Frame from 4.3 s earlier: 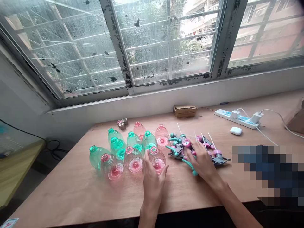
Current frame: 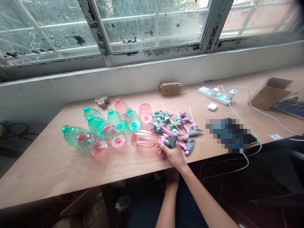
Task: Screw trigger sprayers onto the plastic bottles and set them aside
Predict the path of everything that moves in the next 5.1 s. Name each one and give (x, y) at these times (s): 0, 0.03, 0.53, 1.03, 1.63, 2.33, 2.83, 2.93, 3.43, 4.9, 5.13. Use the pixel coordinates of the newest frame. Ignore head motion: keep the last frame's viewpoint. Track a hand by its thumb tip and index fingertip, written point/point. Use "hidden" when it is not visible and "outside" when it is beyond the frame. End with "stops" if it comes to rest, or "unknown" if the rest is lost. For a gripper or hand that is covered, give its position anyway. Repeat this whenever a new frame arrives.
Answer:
pink translucent plastic bottle: (144, 140) (144, 139) (143, 141) (142, 144) (145, 141) (148, 143) stops
pink and grey trigger sprayer: (170, 139) (170, 139) (168, 141) (169, 144) (174, 142) (178, 142) (179, 141) (177, 144) (180, 141) (182, 141) (180, 143)
right hand: (157, 141)/(158, 143) (157, 141)/(159, 143) (155, 144)/(157, 147) (155, 146)/(161, 156) (158, 143)/(159, 147) (164, 143)/(164, 143) (165, 142)/(166, 145) (164, 144)/(165, 146) (166, 142)/(167, 144) (167, 141)/(168, 142) (165, 144)/(168, 143)

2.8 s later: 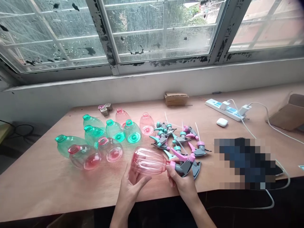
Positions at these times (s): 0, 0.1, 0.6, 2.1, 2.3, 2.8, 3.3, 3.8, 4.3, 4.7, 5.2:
left hand: (150, 174)/(138, 153) (147, 174)/(134, 152) (151, 177)/(135, 153) (148, 175)/(137, 154) (145, 176)/(137, 154) (145, 175)/(135, 154) (142, 178)/(135, 155) (142, 178)/(133, 156) (144, 181)/(134, 156) (145, 174)/(134, 157) (139, 172)/(134, 155)

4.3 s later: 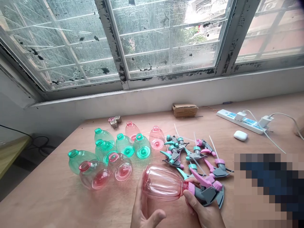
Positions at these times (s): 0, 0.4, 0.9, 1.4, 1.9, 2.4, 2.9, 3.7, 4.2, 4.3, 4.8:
pink translucent plastic bottle: (163, 183) (163, 184) (161, 186) (161, 191) (161, 190) (161, 186) (160, 185) (163, 186) (165, 187) stops
left hand: (160, 207)/(146, 172) (160, 197)/(146, 173) (153, 193)/(145, 172) (152, 202)/(144, 172) (157, 208)/(144, 172) (162, 204)/(145, 171) (161, 198)/(146, 171) (165, 208)/(145, 172) stops

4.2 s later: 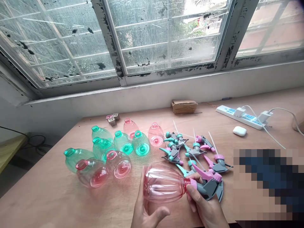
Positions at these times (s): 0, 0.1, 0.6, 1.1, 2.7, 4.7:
left hand: (165, 205)/(145, 169) (163, 204)/(147, 169) (163, 204)/(146, 168) (160, 199)/(149, 169) (158, 198)/(147, 169) (161, 205)/(147, 170)

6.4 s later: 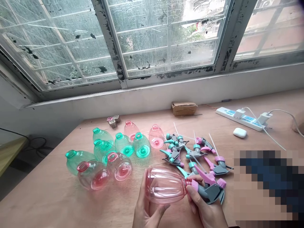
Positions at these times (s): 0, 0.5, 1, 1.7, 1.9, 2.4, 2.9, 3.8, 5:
left hand: (166, 200)/(147, 170) (164, 197)/(153, 173) (163, 199)/(152, 173) (164, 209)/(146, 171) (162, 202)/(149, 172) (159, 209)/(147, 171) (163, 207)/(145, 172) (162, 199)/(146, 171) (160, 197)/(150, 172)

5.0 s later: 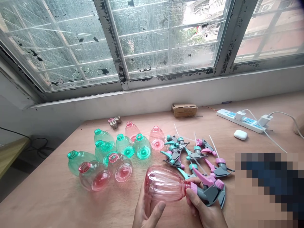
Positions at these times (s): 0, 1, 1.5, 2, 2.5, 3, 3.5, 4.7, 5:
left hand: (160, 198)/(150, 174) (164, 206)/(148, 176) (162, 201)/(152, 176) (165, 203)/(147, 172) (165, 203)/(147, 172) (164, 202)/(147, 173) (165, 202)/(147, 172) (159, 200)/(149, 172) (159, 201)/(146, 174)

